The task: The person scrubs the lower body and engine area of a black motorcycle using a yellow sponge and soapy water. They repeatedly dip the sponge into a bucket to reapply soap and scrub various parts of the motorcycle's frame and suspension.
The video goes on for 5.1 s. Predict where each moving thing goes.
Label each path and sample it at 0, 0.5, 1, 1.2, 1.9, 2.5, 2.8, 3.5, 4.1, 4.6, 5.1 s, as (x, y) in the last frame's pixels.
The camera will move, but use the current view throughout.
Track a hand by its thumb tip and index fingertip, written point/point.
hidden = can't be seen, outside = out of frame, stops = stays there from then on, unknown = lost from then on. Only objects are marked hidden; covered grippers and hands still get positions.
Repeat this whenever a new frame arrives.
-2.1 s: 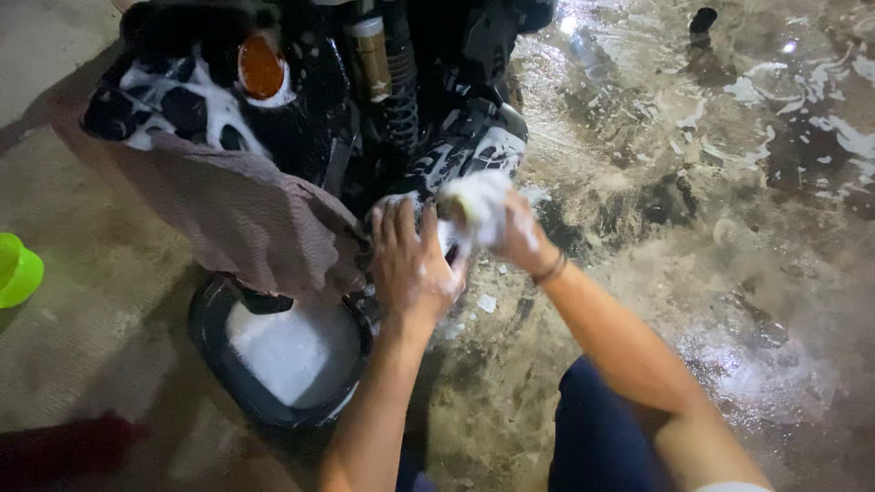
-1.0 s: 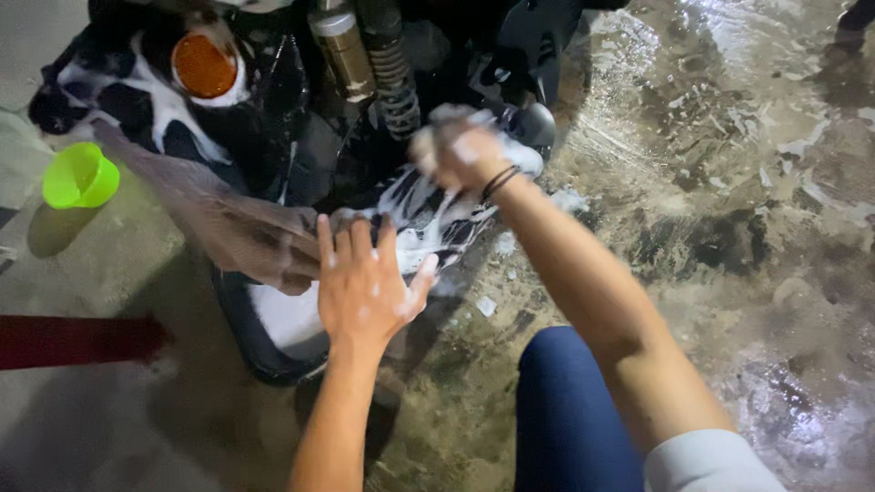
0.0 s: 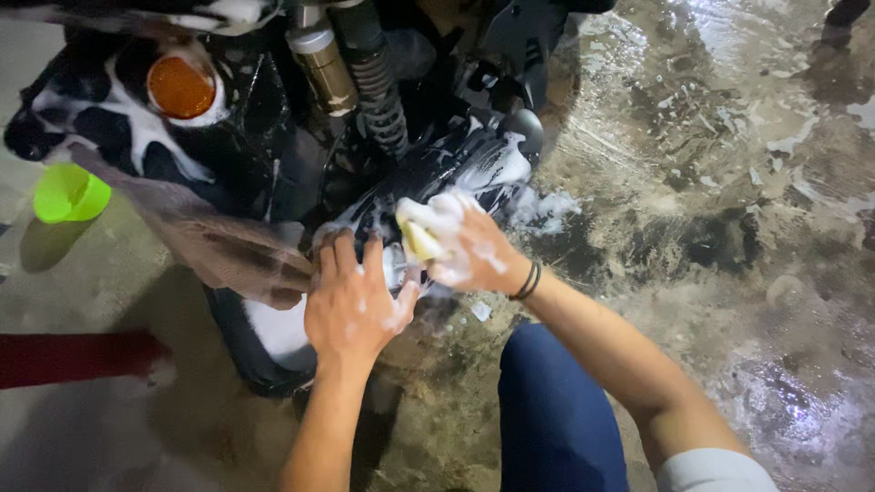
yellow soapy sponge: (425, 230) (451, 104) (504, 157) (519, 140) (469, 175) (486, 126) (447, 113) (379, 213) (524, 182) (525, 193) (473, 271)
left hand: (412, 277)/(373, 244) (417, 269)/(378, 238) (417, 269)/(376, 239) (415, 272)/(374, 239) (425, 272)/(384, 236) (421, 270)/(380, 237) (418, 271)/(376, 239) (412, 273)/(369, 246) (408, 271)/(376, 256) (424, 273)/(393, 248) (424, 290)/(404, 236)
right hand: (443, 201)/(435, 196) (449, 126)/(456, 100) (494, 162)/(495, 149) (499, 155)/(498, 152) (476, 163)/(472, 143) (484, 136)/(479, 134) (439, 138)/(437, 130) (412, 202)/(403, 189) (492, 199)/(500, 181) (499, 191)/(506, 173) (442, 239)/(442, 210)

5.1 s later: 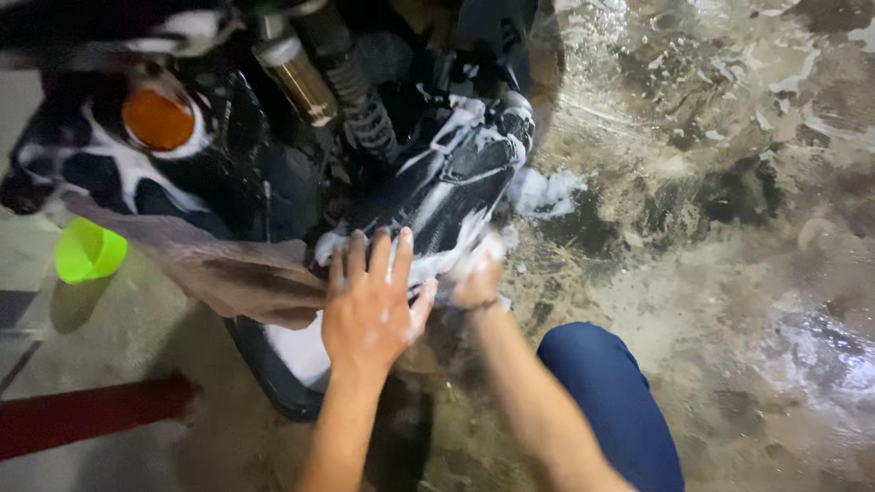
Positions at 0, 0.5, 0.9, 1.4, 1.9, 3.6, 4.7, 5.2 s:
yellow soapy sponge: (479, 254) (418, 210) (441, 274) (312, 404) (343, 381) (372, 190) (200, 159) (139, 210)
left hand: (429, 280)/(401, 226) (403, 274)/(381, 238) (430, 358)/(422, 335) (330, 458)/(309, 433) (370, 452)/(329, 419) outside (346, 383)/(285, 357) (337, 379)/(273, 356)
right hand: (443, 225)/(439, 195) (446, 201)/(445, 174) (428, 305)/(442, 269) (327, 415)/(314, 388) (348, 399)/(347, 378) (391, 194)/(358, 171) (270, 190)/(227, 172) (207, 207)/(136, 213)

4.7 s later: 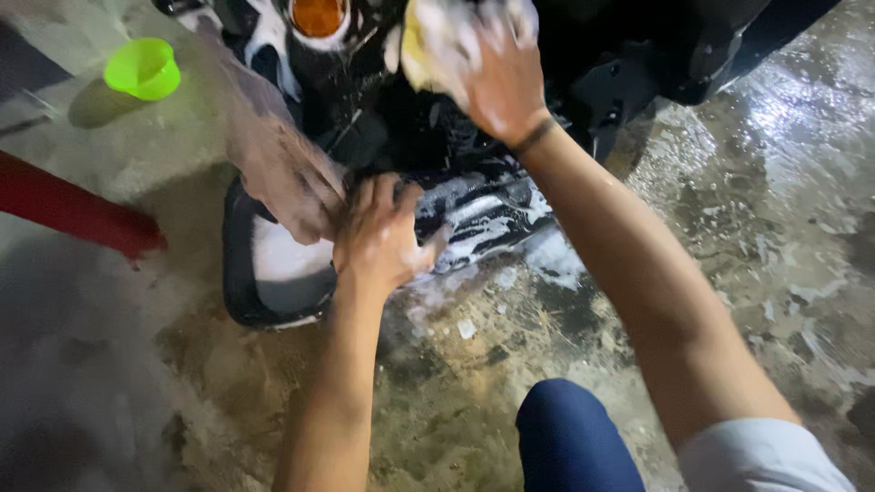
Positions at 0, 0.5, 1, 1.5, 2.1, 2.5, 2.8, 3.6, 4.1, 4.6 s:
yellow soapy sponge: (437, 44) (414, 40) (457, 76) (559, 59) (586, 65) (505, 34) (566, 56) (530, 55) (442, 72) (452, 82)
left hand: (448, 233)/(416, 193) (450, 222)/(412, 186) (447, 252)/(401, 202) (449, 261)/(406, 197) (455, 257)/(409, 193) (456, 251)/(408, 191) (452, 245)/(405, 192) (453, 243)/(400, 184) (454, 243)/(405, 189) (448, 241)/(399, 191)
right hand: (456, 92)/(448, 61) (444, 66)/(420, 39) (478, 95)/(432, 95) (568, 99)/(533, 70) (553, 75)/(573, 46) (494, 42)/(514, 6) (559, 69)/(598, 41) (538, 52)/(527, 51) (443, 99)/(455, 78) (454, 102)/(450, 90)

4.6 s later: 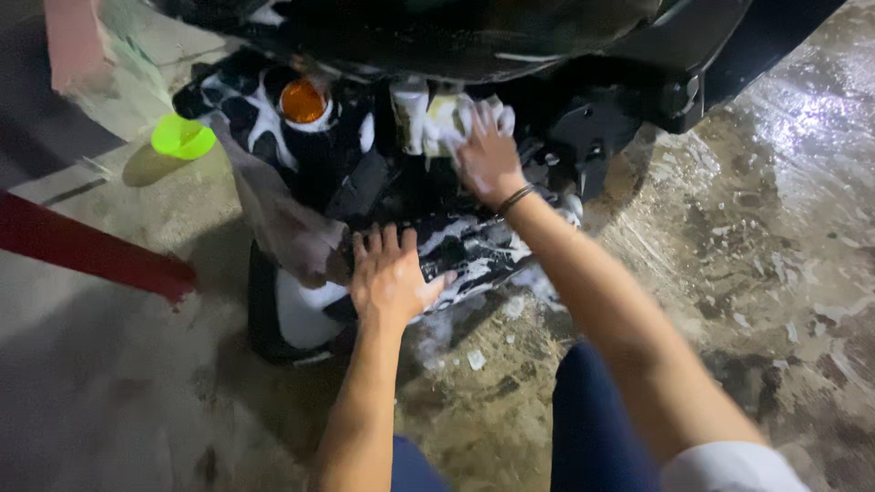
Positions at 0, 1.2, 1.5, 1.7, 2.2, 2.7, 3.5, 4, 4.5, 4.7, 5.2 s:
yellow soapy sponge: (451, 124) (433, 140) (412, 128) (441, 165) (429, 154) (492, 131) (463, 125) (500, 141) (466, 151) (530, 129) (509, 144)
left hand: (452, 272)/(405, 228) (453, 278)/(404, 227) (452, 272)/(406, 230) (450, 269)/(405, 227) (450, 268)/(403, 225) (454, 266)/(404, 228) (453, 270)/(405, 227) (454, 267)/(407, 226) (454, 269)/(419, 222) stops
right hand: (455, 142)/(450, 131) (451, 166)/(427, 137) (426, 163)/(410, 135) (436, 180)/(423, 160) (441, 171)/(413, 141) (485, 161)/(486, 120) (471, 155)/(461, 125) (490, 157)/(480, 144) (484, 170)/(477, 153) (512, 147)/(518, 123) (505, 150)/(509, 127)

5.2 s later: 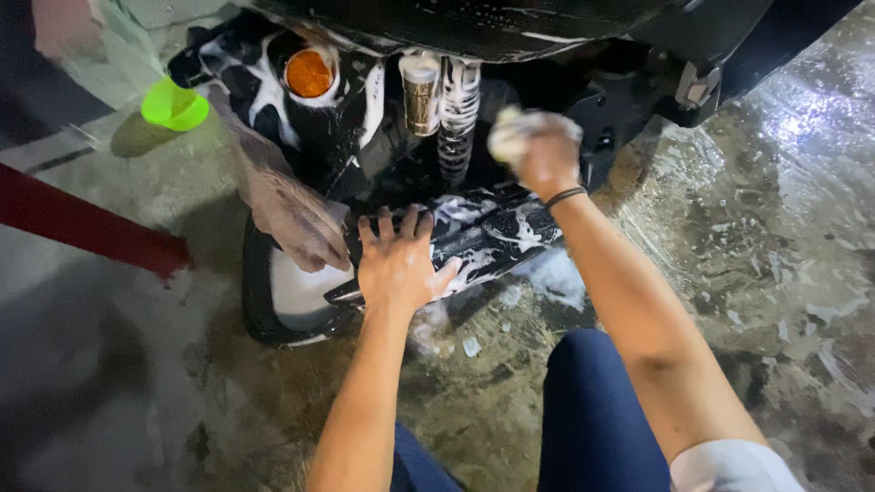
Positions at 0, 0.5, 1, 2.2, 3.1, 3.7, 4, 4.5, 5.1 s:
yellow soapy sponge: (517, 137) (480, 143) (470, 146) (451, 164) (475, 147) (437, 131) (482, 137) (444, 152) (501, 144)
right hand: (513, 142)/(518, 119) (476, 155)/(479, 139) (480, 166)/(473, 154) (449, 176)/(452, 165) (473, 174)/(467, 159) (450, 145)/(459, 144) (502, 152)/(511, 140) (448, 165)/(430, 157) (509, 165)/(495, 147)

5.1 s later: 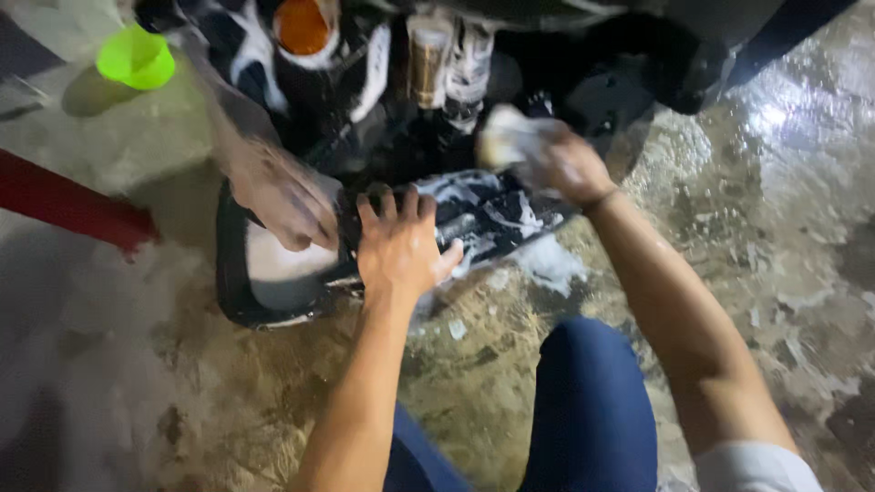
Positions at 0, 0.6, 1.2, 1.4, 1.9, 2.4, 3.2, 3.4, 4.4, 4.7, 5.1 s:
yellow soapy sponge: (509, 139) (570, 126) (484, 144) (488, 138) (453, 142) (447, 138) (479, 150) (467, 151) (542, 111) (501, 107) (507, 120)
right hand: (515, 163)/(502, 142) (553, 142)/(558, 142) (499, 146)/(502, 139) (500, 132)/(504, 131) (463, 168)/(457, 145) (469, 158)/(463, 152) (493, 160)/(480, 162) (482, 166)/(461, 153) (552, 132)/(546, 112) (513, 133)/(513, 120) (490, 138)/(490, 129)

